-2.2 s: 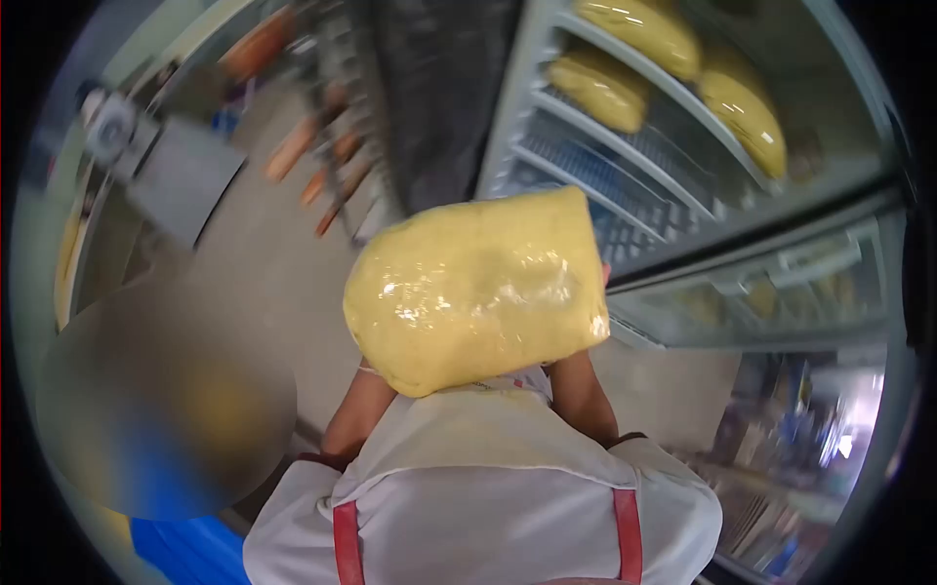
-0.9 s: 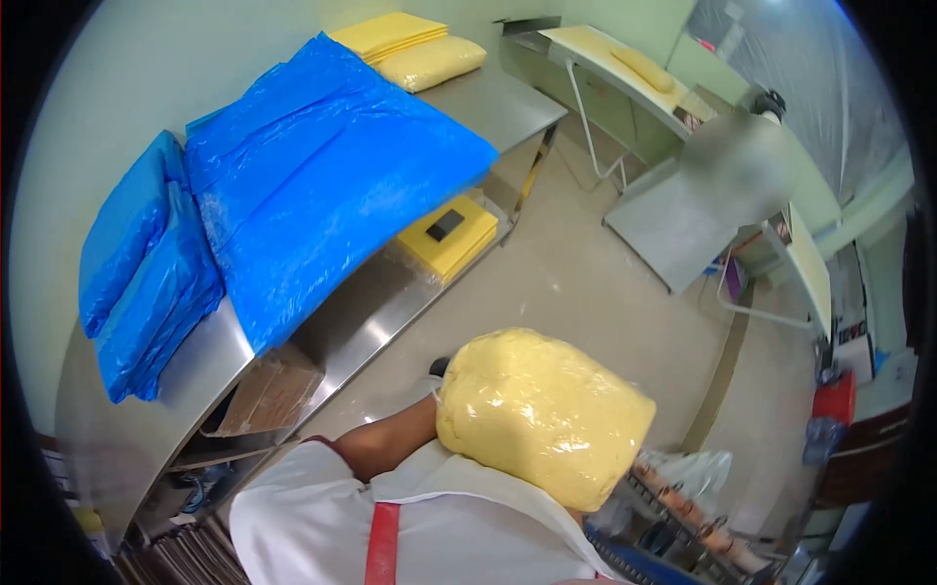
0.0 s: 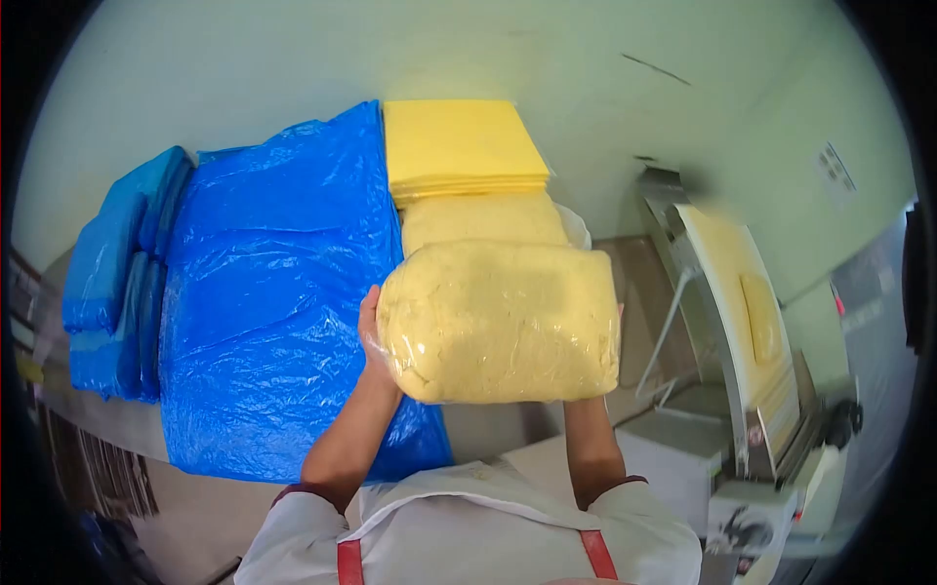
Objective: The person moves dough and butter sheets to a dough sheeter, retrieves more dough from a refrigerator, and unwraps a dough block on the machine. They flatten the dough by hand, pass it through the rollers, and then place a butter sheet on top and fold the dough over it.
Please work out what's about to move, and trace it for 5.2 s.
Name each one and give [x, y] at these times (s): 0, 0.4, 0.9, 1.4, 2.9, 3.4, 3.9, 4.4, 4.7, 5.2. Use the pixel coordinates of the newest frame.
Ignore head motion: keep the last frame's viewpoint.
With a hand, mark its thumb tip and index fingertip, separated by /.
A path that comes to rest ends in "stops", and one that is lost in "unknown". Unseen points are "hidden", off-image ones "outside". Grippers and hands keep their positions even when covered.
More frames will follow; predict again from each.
large plastic-wrapped dough block: [498, 322] [489, 284] [480, 259] [483, 275] [483, 275] [483, 275] [483, 275] [475, 243] [480, 257] [495, 250]
flat yellow butter sheet: [461, 139] [461, 139] [461, 139] [461, 139] [499, 181] [535, 397] [519, 361] [518, 349] stops
left hand: [375, 289]/[422, 273] [398, 213]/[433, 197] [404, 207]/[430, 197] [380, 210]/[387, 207] [423, 162]/[418, 153] [470, 418]/[462, 398] [452, 383]/[438, 369] [400, 248]/[404, 249] [400, 212]/[409, 223] [427, 189]/[430, 200]
right hand: [623, 311]/[587, 285] [603, 220]/[571, 201] [580, 195]/[556, 190] [580, 192]/[573, 192] [602, 153]/[588, 140] [614, 392]/[609, 366] [584, 351]/[589, 337] [582, 220]/[562, 222] [577, 206]/[552, 211] [595, 204]/[573, 203]

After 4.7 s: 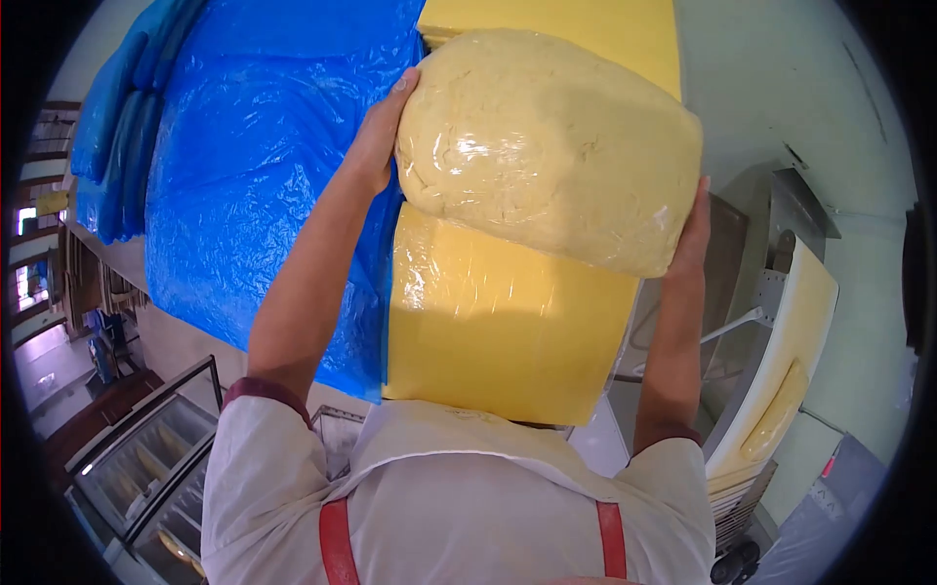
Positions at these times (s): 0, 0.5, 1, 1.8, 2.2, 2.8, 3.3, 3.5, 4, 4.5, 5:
large plastic-wrapped dough block: [548, 149] [564, 157] [533, 340] [521, 202] [526, 240] [537, 177] stops
flat yellow butter sheet: [571, 23] [571, 23] [571, 23] [571, 23] [571, 23] [571, 23] [571, 23] outside outside outside [652, 30]
left hand: [406, 72]/[434, 86] [425, 58]/[452, 69] [372, 399]/[393, 300] [377, 158]/[408, 151] [385, 194]/[409, 176] [387, 108]/[417, 110] [389, 14]/[396, 13] outside outside outside outside
right hand: [701, 183]/[664, 161] [727, 206]/[699, 177] [684, 430]/[675, 396] [681, 252]/[653, 219] [680, 293]/[652, 256] [690, 209]/[656, 182] [717, 108]/[716, 97] [678, 59]/[673, 57] [669, 28]/[653, 27] [685, 23]/[664, 17] [845, 190]/[828, 118]

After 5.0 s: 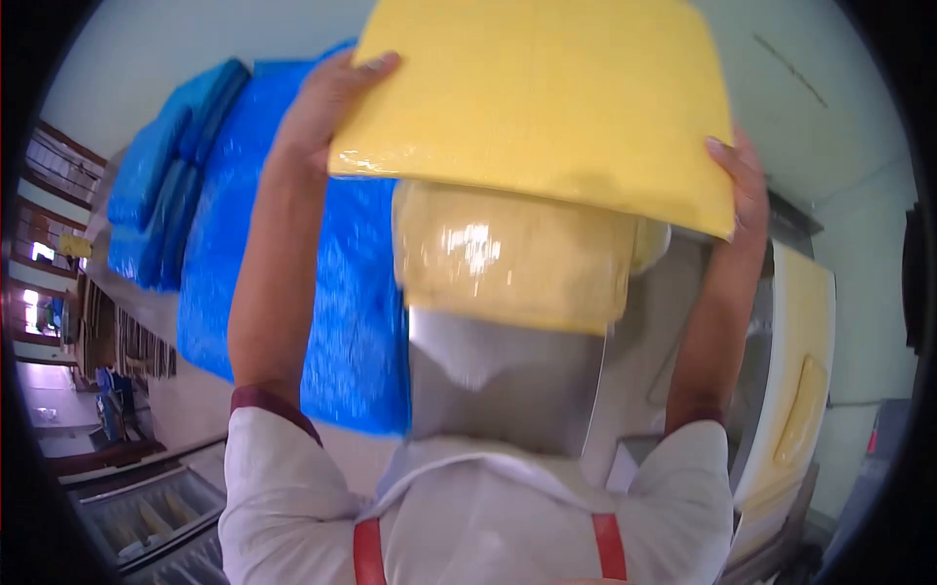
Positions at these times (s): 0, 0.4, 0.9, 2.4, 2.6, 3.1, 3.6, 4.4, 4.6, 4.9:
flat yellow butter sheet: [539, 99] [504, 439] [481, 439] hidden hidden hidden hidden hidden hidden hidden
left hand: [393, 54]/[408, 54] [412, 451]/[415, 418] [408, 409]/[396, 386] [240, 565]/[236, 566] [222, 564]/[223, 567] unknown
right hand: [713, 139]/[693, 101] [619, 472]/[634, 426] [573, 425]/[593, 407] [239, 543]/[236, 541] [225, 545]/[226, 546] outside unknown

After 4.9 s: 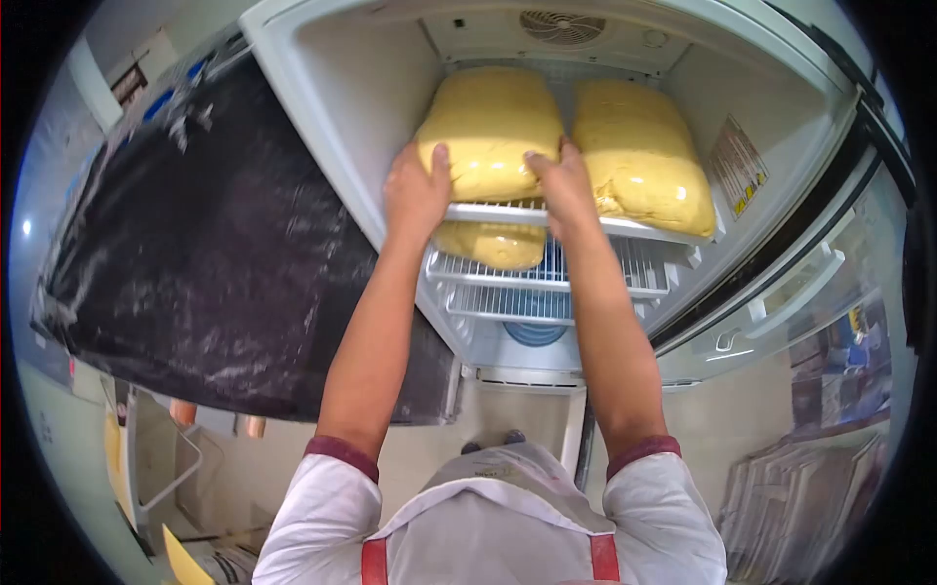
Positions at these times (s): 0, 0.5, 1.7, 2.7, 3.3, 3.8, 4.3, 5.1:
glass refrigerator door: [791, 285] [791, 285] [791, 285] [791, 285] [791, 285] hidden hidden [586, 439]
left hand: [439, 148]/[421, 141] [405, 192]/[395, 169] [467, 225]/[471, 221] [461, 202]/[439, 158] [450, 189]/[430, 145] unknown
right hand: [527, 151]/[543, 138] [537, 281]/[561, 245] [540, 239]/[542, 224] [667, 216]/[692, 182] [670, 214]/[694, 183] unknown

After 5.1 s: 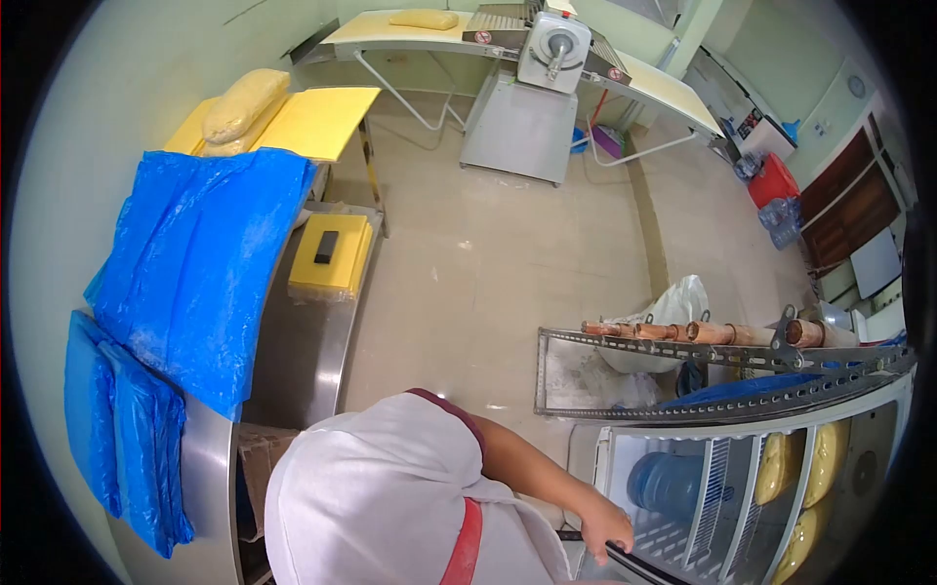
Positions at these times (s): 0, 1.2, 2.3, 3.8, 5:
large plastic-wrapped dough block: [244, 104] [244, 104] [244, 104] [244, 104] [267, 76]
glass refrigerator door: [644, 570] hidden hidden [614, 356] [614, 356]
left hand: [593, 565]/[624, 551] [401, 242]/[399, 240] [379, 27]/[378, 29] [302, 49]/[296, 55] [232, 82]/[223, 98]
right hand: [556, 500]/[568, 499] [592, 321]/[594, 321] [441, 29]/[442, 29] [347, 28]/[341, 32] [280, 49]/[273, 63]

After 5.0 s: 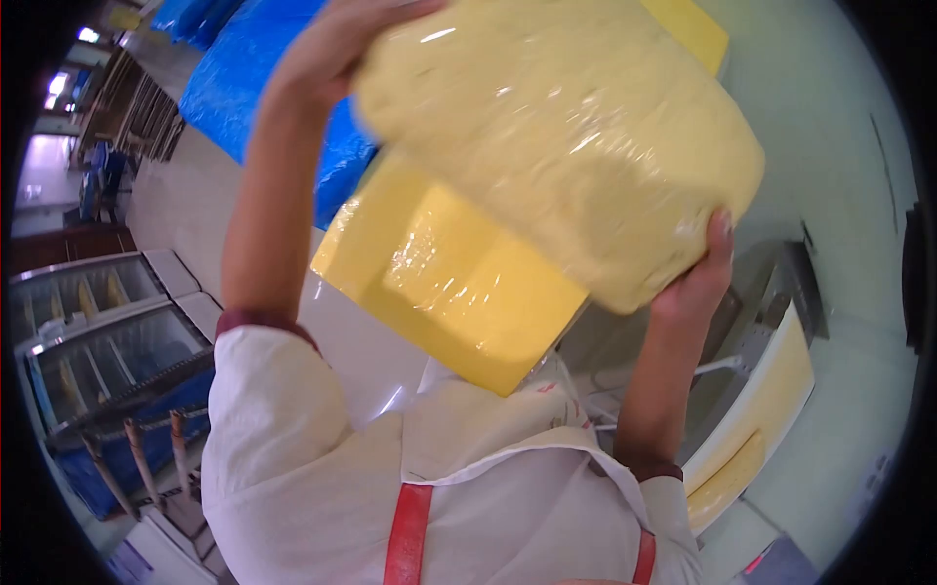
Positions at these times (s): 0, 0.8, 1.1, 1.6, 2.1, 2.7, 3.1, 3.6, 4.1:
large plastic-wrapped dough block: [564, 139] [478, 257] [491, 238] [518, 215] [513, 206] [524, 213] stops
flat yellow butter sheet: [691, 29] [691, 29] [691, 29] [691, 29] [637, 7] outside [596, 103] [523, 157] [553, 126]
left hand: [430, 4]/outside [379, 171]/[389, 157] [383, 137]/[396, 132] [487, 165]/[477, 110] [502, 161]/[490, 109] [540, 123]/[525, 91] [520, 69]/[511, 47] [422, 118]/[425, 61] [617, 177]/[633, 132]
right hand: [718, 215]/[690, 180] [547, 303]/[560, 271] [568, 286]/[579, 250] [714, 143]/[707, 139] [698, 83]/[702, 95] [706, 50]/[701, 50] [547, 266]/[547, 232] [571, 282]/[594, 250] [694, 387]/[703, 371]

